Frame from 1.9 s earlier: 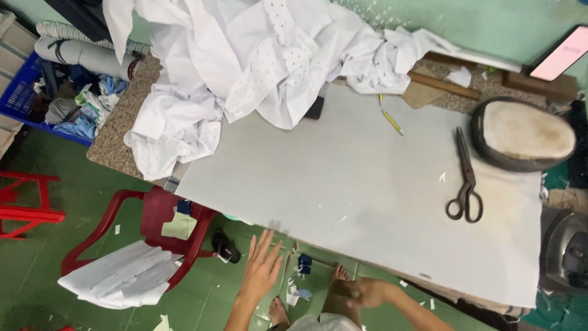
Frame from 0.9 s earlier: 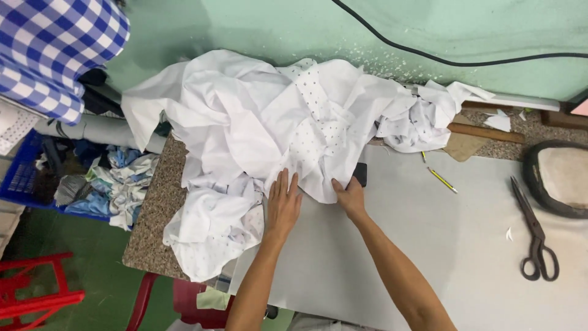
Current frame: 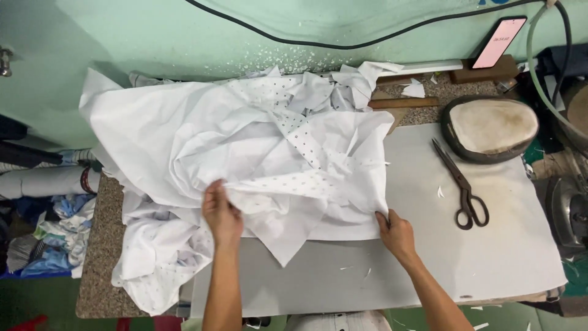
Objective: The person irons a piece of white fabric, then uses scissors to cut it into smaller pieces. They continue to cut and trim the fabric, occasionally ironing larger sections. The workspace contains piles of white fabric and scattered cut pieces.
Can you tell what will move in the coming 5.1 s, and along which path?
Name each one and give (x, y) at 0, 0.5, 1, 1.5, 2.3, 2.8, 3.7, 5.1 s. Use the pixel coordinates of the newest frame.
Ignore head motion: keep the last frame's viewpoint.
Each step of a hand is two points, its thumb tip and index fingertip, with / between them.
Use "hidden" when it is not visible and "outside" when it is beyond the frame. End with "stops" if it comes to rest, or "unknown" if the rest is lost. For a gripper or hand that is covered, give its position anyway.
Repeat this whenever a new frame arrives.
large plain white fabric: (257, 156) (279, 181) (279, 181) (286, 176) (287, 176) (328, 217) (344, 224) (249, 69)
dotted white fabric piece: (294, 161) (333, 157) (307, 207) outside (304, 89) (304, 89) (305, 82) hidden
left hand: (219, 188)/(221, 183) (284, 254)/(271, 243) (298, 272)/(285, 250) (264, 108)/(248, 63) (286, 209)/(237, 224) (374, 269)/(366, 279) (307, 82)/(294, 72) (261, 119)/(253, 106)
right hand: (380, 216)/(383, 221) (364, 169)/(374, 151) (333, 233)/(326, 232) (427, 212)/(440, 199) (403, 212)/(421, 192) (331, 240)/(352, 188) (374, 226)/(382, 215) (413, 230)/(419, 219)

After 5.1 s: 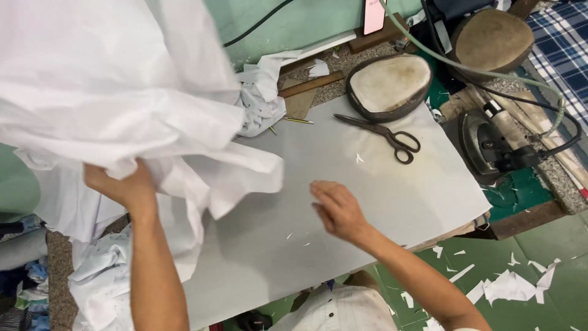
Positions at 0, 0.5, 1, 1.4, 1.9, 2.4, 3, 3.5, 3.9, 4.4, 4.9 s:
large plain white fabric: (124, 97) (217, 126) (217, 126) (217, 126) (217, 126) (217, 126) (217, 126) (235, 135) (286, 158) (308, 163) (314, 164)
large dark tailor's scissors: (386, 134) (386, 134) (386, 134) (362, 169) (547, 170) (550, 161) hidden hidden hidden hidden hidden
left hand: (130, 141)/(113, 131) (249, 189)/(225, 160) (286, 231)/(267, 210) (373, 212)/(356, 190) (435, 211)/(426, 188) (463, 218)/(458, 193) (208, 264)/(184, 268) (155, 281)/(161, 282) outside/(321, 301) (222, 210)/(191, 223) (223, 220)/(219, 228)
right hand: (312, 203)/(309, 191) (325, 191)/(330, 173) (366, 179)/(360, 165) (387, 186)/(390, 161) (563, 172)/outside (575, 174)/(578, 160) (365, 187)/(377, 165) (204, 200)/(232, 191) (308, 204)/(315, 180) (374, 204)/(386, 180) (385, 196)/(392, 186)

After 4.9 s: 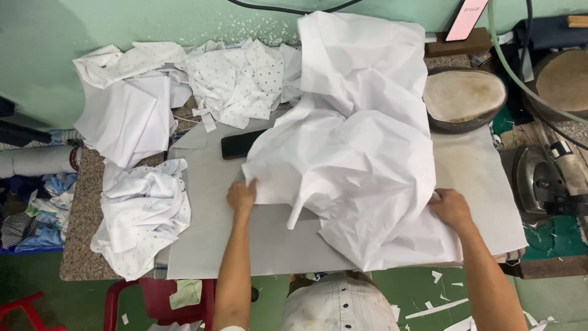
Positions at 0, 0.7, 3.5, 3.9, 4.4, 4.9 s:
large plain white fabric: (354, 152) (360, 145) (317, 153) (303, 146) (294, 170) (296, 175)
left hand: (256, 180)/(248, 187) (198, 183)/(167, 179) (258, 306)/(265, 297) (190, 180)/(210, 179) (188, 237)/(198, 253) (299, 239)/(299, 232)
right hand: (427, 200)/(435, 193) (499, 156)/(543, 127) (418, 159)/(410, 147) (394, 251)/(393, 224) (352, 174)/(356, 155) (332, 190)/(338, 173)

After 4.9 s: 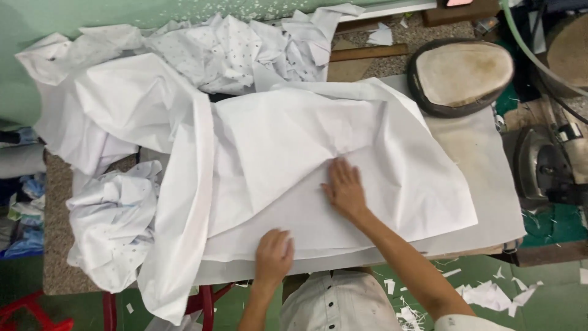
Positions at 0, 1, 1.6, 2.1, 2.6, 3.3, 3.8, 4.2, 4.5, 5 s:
large plain white fabric: (285, 170) (299, 166) (293, 167) stops
steam iron: (547, 165) (547, 165) (547, 165) (547, 165) (547, 165) (561, 165) (402, 214) (296, 243) (254, 244) (279, 244)
left hand: (290, 240)/(290, 233) (271, 179)/(253, 163) (189, 224)/(174, 214) (255, 219)/(239, 201) (329, 215)/(306, 199) (350, 273)/(353, 268) (328, 248)/(315, 234) (238, 254)/(226, 242) (236, 262)/(230, 248) (251, 314)/(262, 293)
right hand: (324, 184)/(329, 165) (428, 124)/(447, 103) (371, 192)/(375, 174) (305, 240)/(300, 226) (560, 192)/outside (564, 143)/(567, 145) (387, 219)/(398, 202) (275, 257)/(282, 240) (231, 260)/(240, 244) (258, 265)/(264, 248)

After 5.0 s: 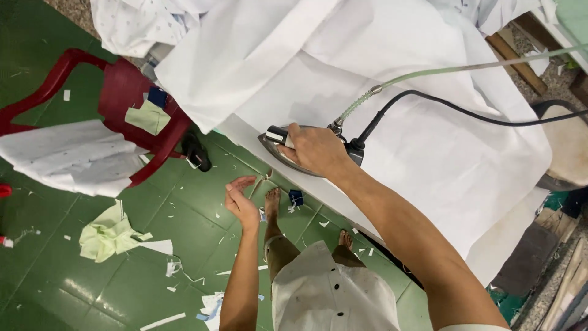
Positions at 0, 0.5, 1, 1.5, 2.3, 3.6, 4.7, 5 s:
steam iron: (308, 150) (398, 217) (410, 227) (415, 228) (467, 264) (381, 124) (456, 285) (522, 310)
left hand: (227, 186)/(249, 177) (372, 254)/(381, 251) (424, 270)/(406, 251) (464, 254)/(461, 248) (409, 291)/(415, 285) (326, 109)/(321, 91) (357, 123)/(355, 95) (384, 158)/(380, 128)
right hand: (283, 148)/(298, 140) (379, 225)/(387, 212) (393, 236)/(399, 221) (397, 237)/(404, 222) (453, 271)/(459, 259) (388, 87)/(392, 103) (473, 271)/(474, 282) (555, 301)/(548, 312)

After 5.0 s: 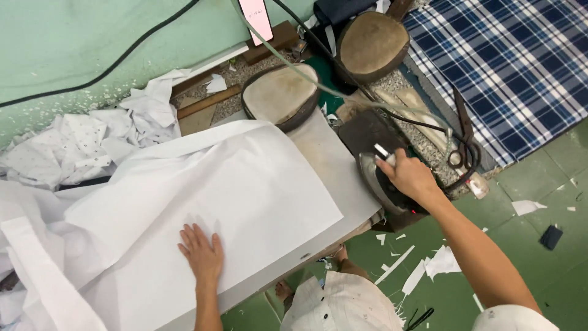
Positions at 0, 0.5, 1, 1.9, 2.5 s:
steam iron: (390, 182) (371, 136) stops
curved wooden ruler: (413, 115) (413, 115) (419, 120) (294, 186) (237, 236)
left hand: (213, 235)/(192, 225) (334, 199)/(314, 180) (339, 199)/(324, 180) (318, 246)/(317, 244) (223, 252)/(204, 238)
right hand: (379, 162)/(397, 165) (374, 144)/(373, 124) (416, 135)/(430, 131) (294, 185)/(283, 181) (177, 159)/(174, 130)

